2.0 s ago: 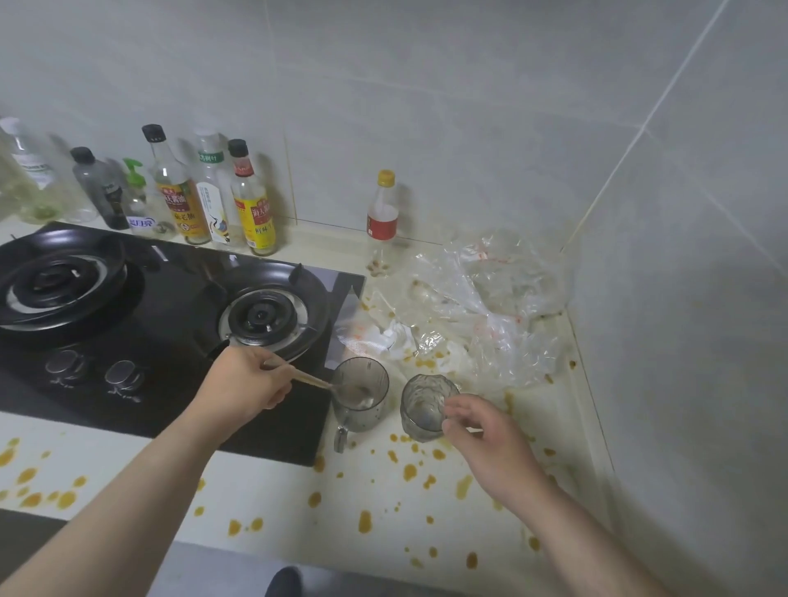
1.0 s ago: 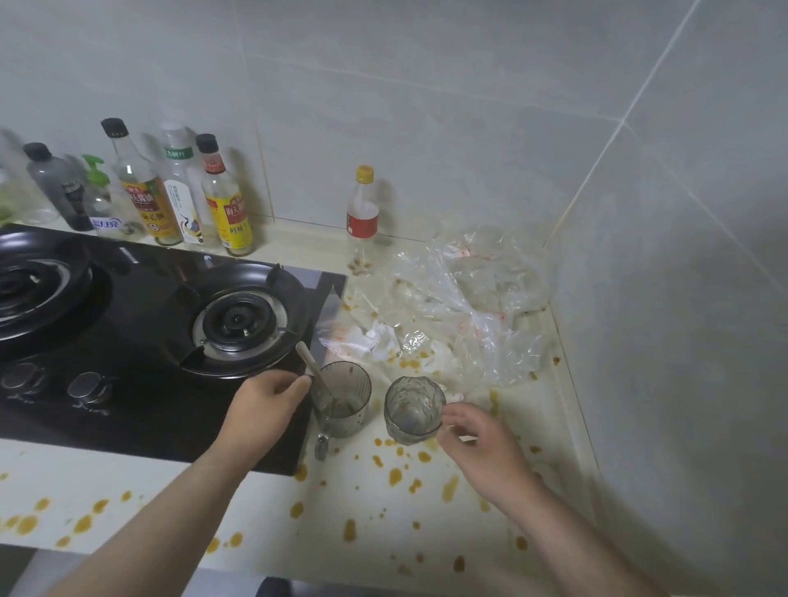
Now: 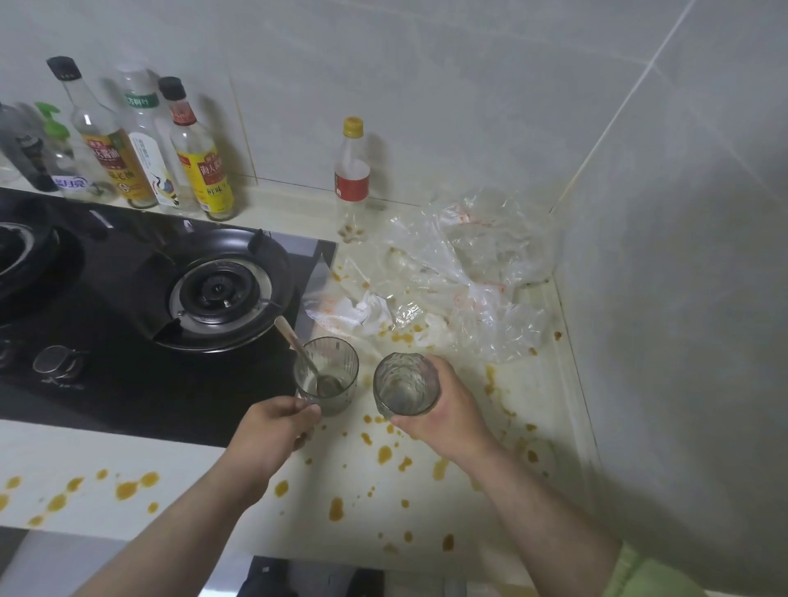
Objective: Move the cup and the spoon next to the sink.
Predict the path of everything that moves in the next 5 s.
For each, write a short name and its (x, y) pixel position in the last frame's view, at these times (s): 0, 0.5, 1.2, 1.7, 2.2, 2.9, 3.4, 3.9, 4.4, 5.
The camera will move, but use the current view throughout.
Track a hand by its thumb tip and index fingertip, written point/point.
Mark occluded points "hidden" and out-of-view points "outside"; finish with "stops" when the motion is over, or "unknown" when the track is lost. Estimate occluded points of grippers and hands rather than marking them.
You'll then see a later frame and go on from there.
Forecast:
metal spoon: (307, 358) (292, 344) (29, 423) outside hidden hidden hidden hidden hidden hidden
ribbed grey glass mug: (326, 374) (314, 366) (91, 449) outside hidden hidden hidden hidden hidden hidden
textured glass tumbler: (405, 385) (415, 381) (279, 417) outside hidden hidden hidden hidden hidden hidden
left hand: (317, 410)/(322, 421) (299, 406)/(303, 422) (70, 512)/(85, 535) outside unknown
right hand: (384, 423)/(415, 361) (397, 416)/(425, 364) (265, 470)/(295, 373) outside unknown

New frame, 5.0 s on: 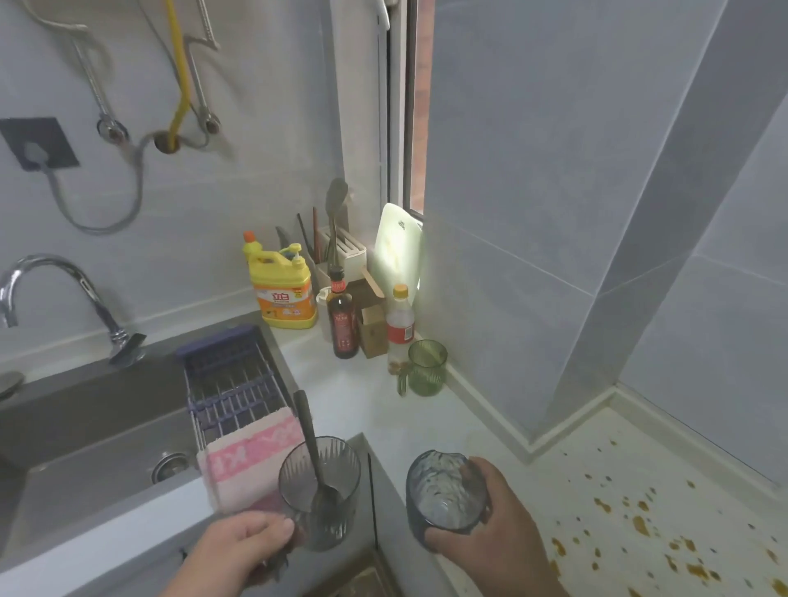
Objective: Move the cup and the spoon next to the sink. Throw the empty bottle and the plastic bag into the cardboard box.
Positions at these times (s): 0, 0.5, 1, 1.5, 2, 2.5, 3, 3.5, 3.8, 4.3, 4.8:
metal spoon: (314, 453) (388, 379) (439, 377) (446, 370) (452, 372) (450, 372) (451, 374) (451, 374) (451, 374) (451, 374) hidden
ribbed grey glass mug: (320, 489) (390, 406) (441, 400) (449, 391) (455, 394) (454, 394) (456, 395) (456, 395) (456, 395) (456, 395) hidden
textured glass tumbler: (446, 496) (472, 449) (496, 444) (487, 432) stops
left hand: (303, 536)/(300, 553) (377, 426)/(374, 436) (421, 408)/(419, 421) (432, 394)/(428, 412) (439, 399)/(434, 411) (437, 397)/(430, 410) (406, 382)/(416, 371) (377, 390)/(388, 385) (397, 429)/(408, 425) outside unknown
right hand: (423, 540)/(460, 465) (439, 451)/(485, 413) (463, 438)/(501, 418) (457, 424)/(492, 410) (462, 424)/(493, 406) (457, 424)/(497, 410) (501, 421)/(502, 411) (452, 482)/(452, 465) outside/(497, 592) unknown

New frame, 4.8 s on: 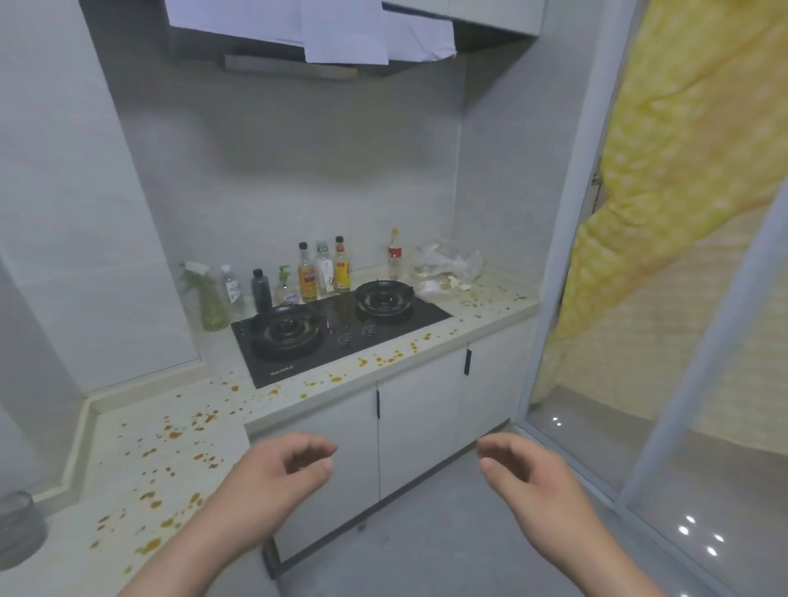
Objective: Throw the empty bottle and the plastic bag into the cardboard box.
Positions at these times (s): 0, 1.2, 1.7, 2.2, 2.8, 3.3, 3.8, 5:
empty plastic bottle with red label and yellow cap: (395, 254) (395, 254) (395, 254) (395, 254) (395, 254) (395, 254) (395, 254) (412, 239)
left hand: (329, 466)/(339, 456) (436, 295)/(439, 290) (476, 268)/(479, 264) (480, 258)/(482, 255) (452, 244)/(457, 239) (439, 236)/(444, 231) (411, 232)/(410, 226) (420, 224)/(413, 221)
right hand: (479, 466)/(472, 450) (520, 301)/(518, 294) (539, 264)/(535, 259) (534, 253)/(530, 248) (495, 237)/(490, 234) (473, 235)/(469, 233) (449, 246)/(447, 240) (448, 260)/(449, 260)

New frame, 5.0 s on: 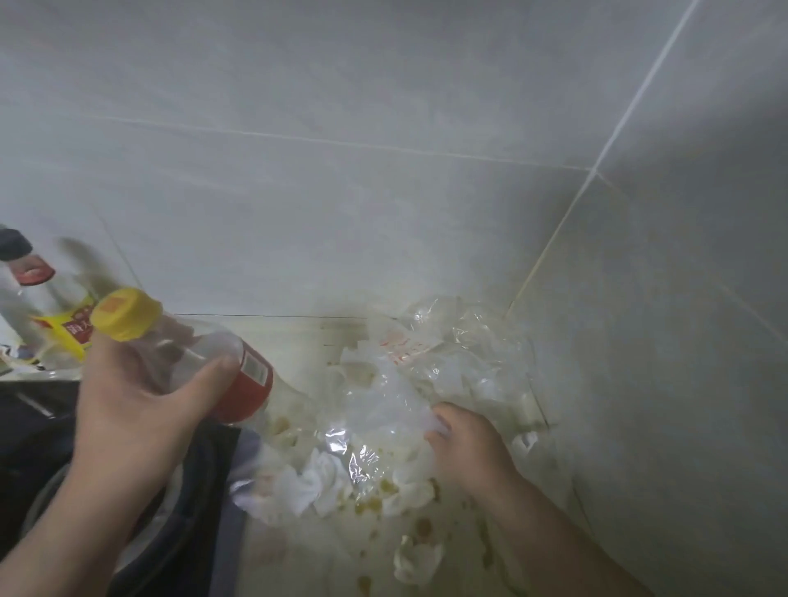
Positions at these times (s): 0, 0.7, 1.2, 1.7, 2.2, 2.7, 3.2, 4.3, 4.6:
empty plastic bottle with red label and yellow cap: (222, 375) outside hidden hidden hidden hidden hidden outside outside
translucent plastic bag: (412, 412) (368, 507) outside hidden hidden hidden hidden outside outside
left hand: (239, 353)/(201, 325) outside unknown
right hand: (428, 426)/(432, 423) (307, 489)/(328, 518) unknown

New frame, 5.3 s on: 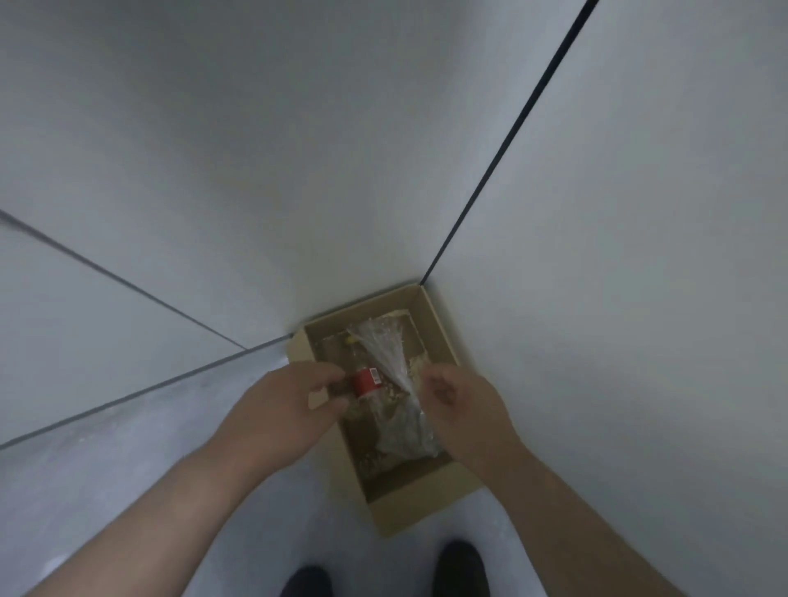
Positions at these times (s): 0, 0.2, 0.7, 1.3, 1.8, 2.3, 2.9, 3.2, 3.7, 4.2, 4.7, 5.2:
left hand: (348, 392)/(346, 361) (338, 414)/(345, 368) unknown
right hand: (421, 386)/(413, 376) (446, 420)/(443, 394) unknown

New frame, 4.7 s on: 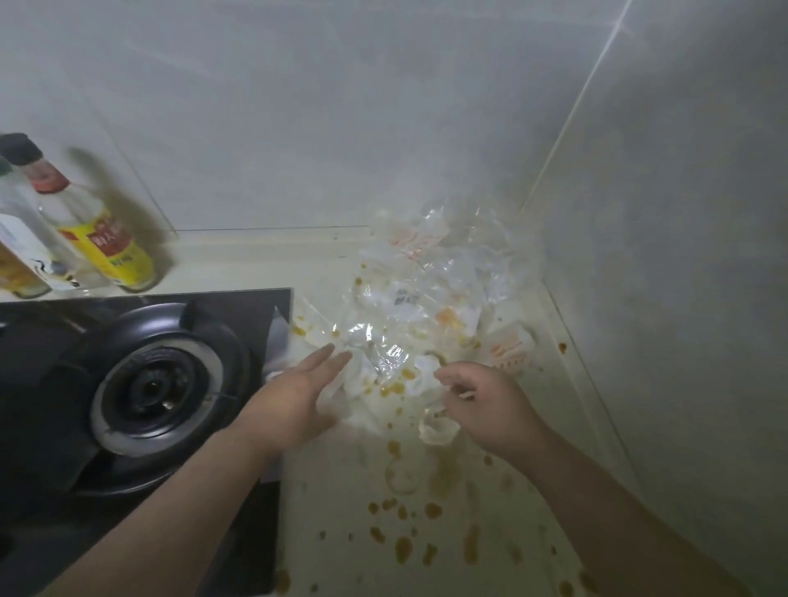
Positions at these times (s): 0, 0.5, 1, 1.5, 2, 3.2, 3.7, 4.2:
white tissue with flat plastic wrapper: (339, 388) (343, 380) (342, 382) (339, 385) (340, 388) (322, 378) (273, 377) (177, 456)
crumpled stained white tissues: (432, 404) (436, 405) (428, 399) (419, 425) (430, 417) (459, 338) (424, 346) (376, 468)
small clear wrapper with orange print: (506, 351) (506, 351) (506, 351) (506, 351) (506, 351) hidden (411, 413) (339, 416)
left hand: (339, 417)/(350, 347) (333, 390)/(353, 368) (324, 384)/(340, 373) (324, 389)/(342, 374) (324, 389)/(342, 377) (309, 395)/(327, 348) (267, 406)/(290, 353) (180, 464)/(176, 431)
right hand: (443, 393)/(432, 373) (469, 395)/(414, 357) (430, 421)/(414, 382) (424, 446)/(414, 403) (433, 406)/(413, 378) (463, 349)/(478, 350) (415, 352)/(399, 353) (382, 485)/(370, 484)

